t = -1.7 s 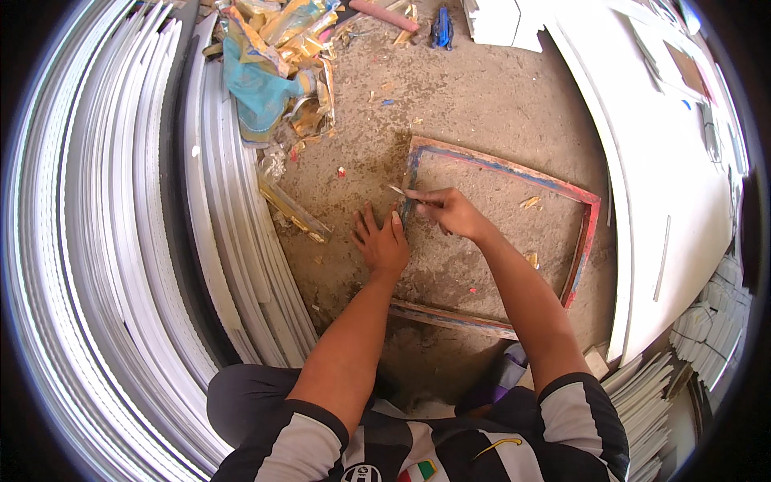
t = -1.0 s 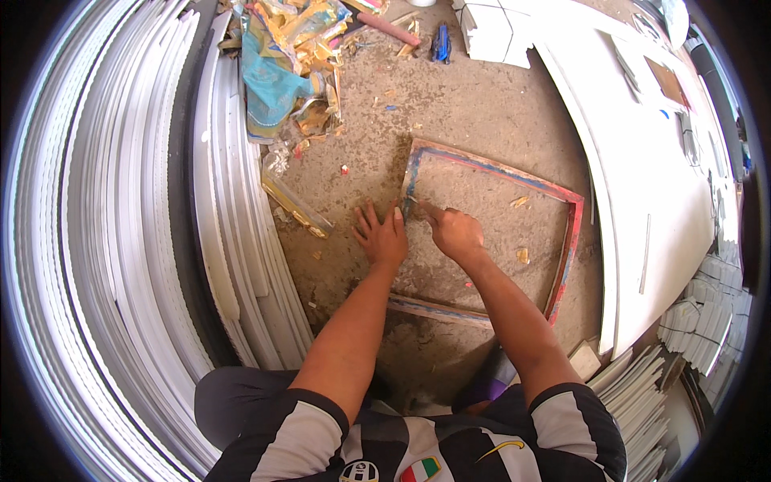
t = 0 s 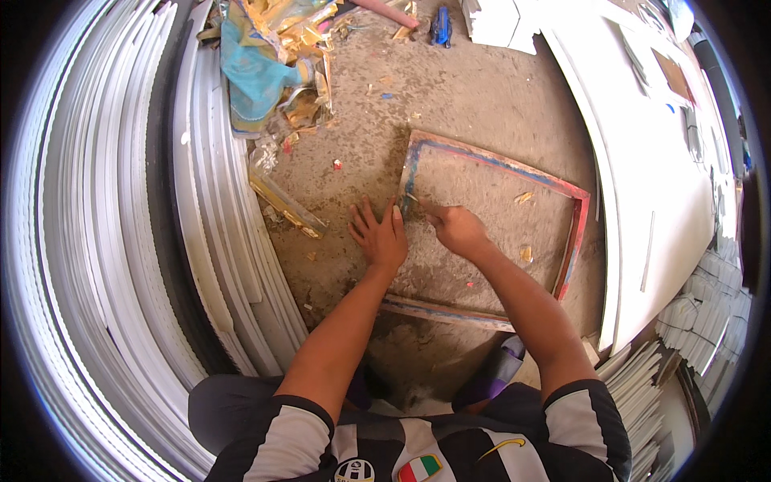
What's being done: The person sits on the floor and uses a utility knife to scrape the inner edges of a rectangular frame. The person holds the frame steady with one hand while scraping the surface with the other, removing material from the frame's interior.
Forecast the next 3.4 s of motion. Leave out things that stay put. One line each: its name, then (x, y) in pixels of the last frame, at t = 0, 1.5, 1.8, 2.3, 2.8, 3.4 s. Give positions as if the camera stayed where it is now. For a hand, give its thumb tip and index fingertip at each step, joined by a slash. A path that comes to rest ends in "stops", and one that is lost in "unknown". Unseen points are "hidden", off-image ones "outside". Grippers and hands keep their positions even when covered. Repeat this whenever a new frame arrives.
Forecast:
left hand: (398, 212)/(389, 198) (395, 214)/(389, 202) (396, 213)/(389, 203) (395, 216)/(390, 206) (395, 213)/(392, 206) (392, 231)/(387, 215)
right hand: (438, 221)/(423, 200) (426, 224)/(419, 203) (427, 223)/(419, 206) (418, 221)/(408, 204) (432, 225)/(423, 207) (433, 234)/(420, 216)

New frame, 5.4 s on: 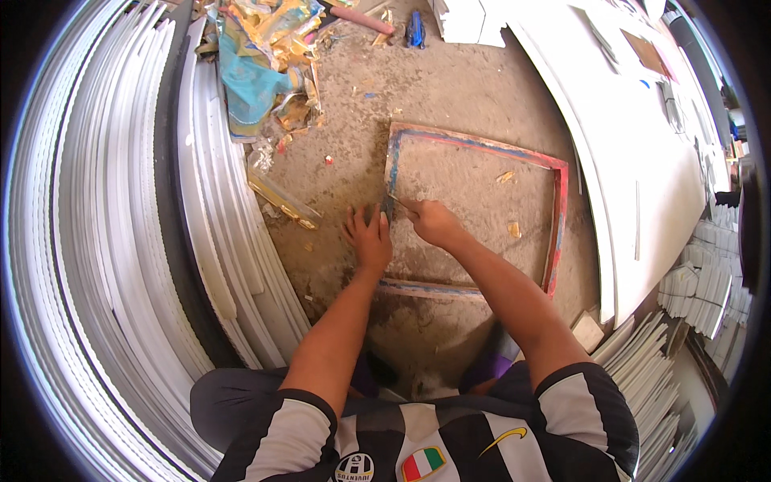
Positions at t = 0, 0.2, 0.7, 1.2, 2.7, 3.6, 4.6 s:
right hand: (410, 213)/(405, 198) (410, 209)/(401, 205) (414, 219)/(407, 205) (417, 218)/(405, 205) (410, 222)/(402, 205) (411, 226)/(404, 215) (412, 224)/(399, 205)

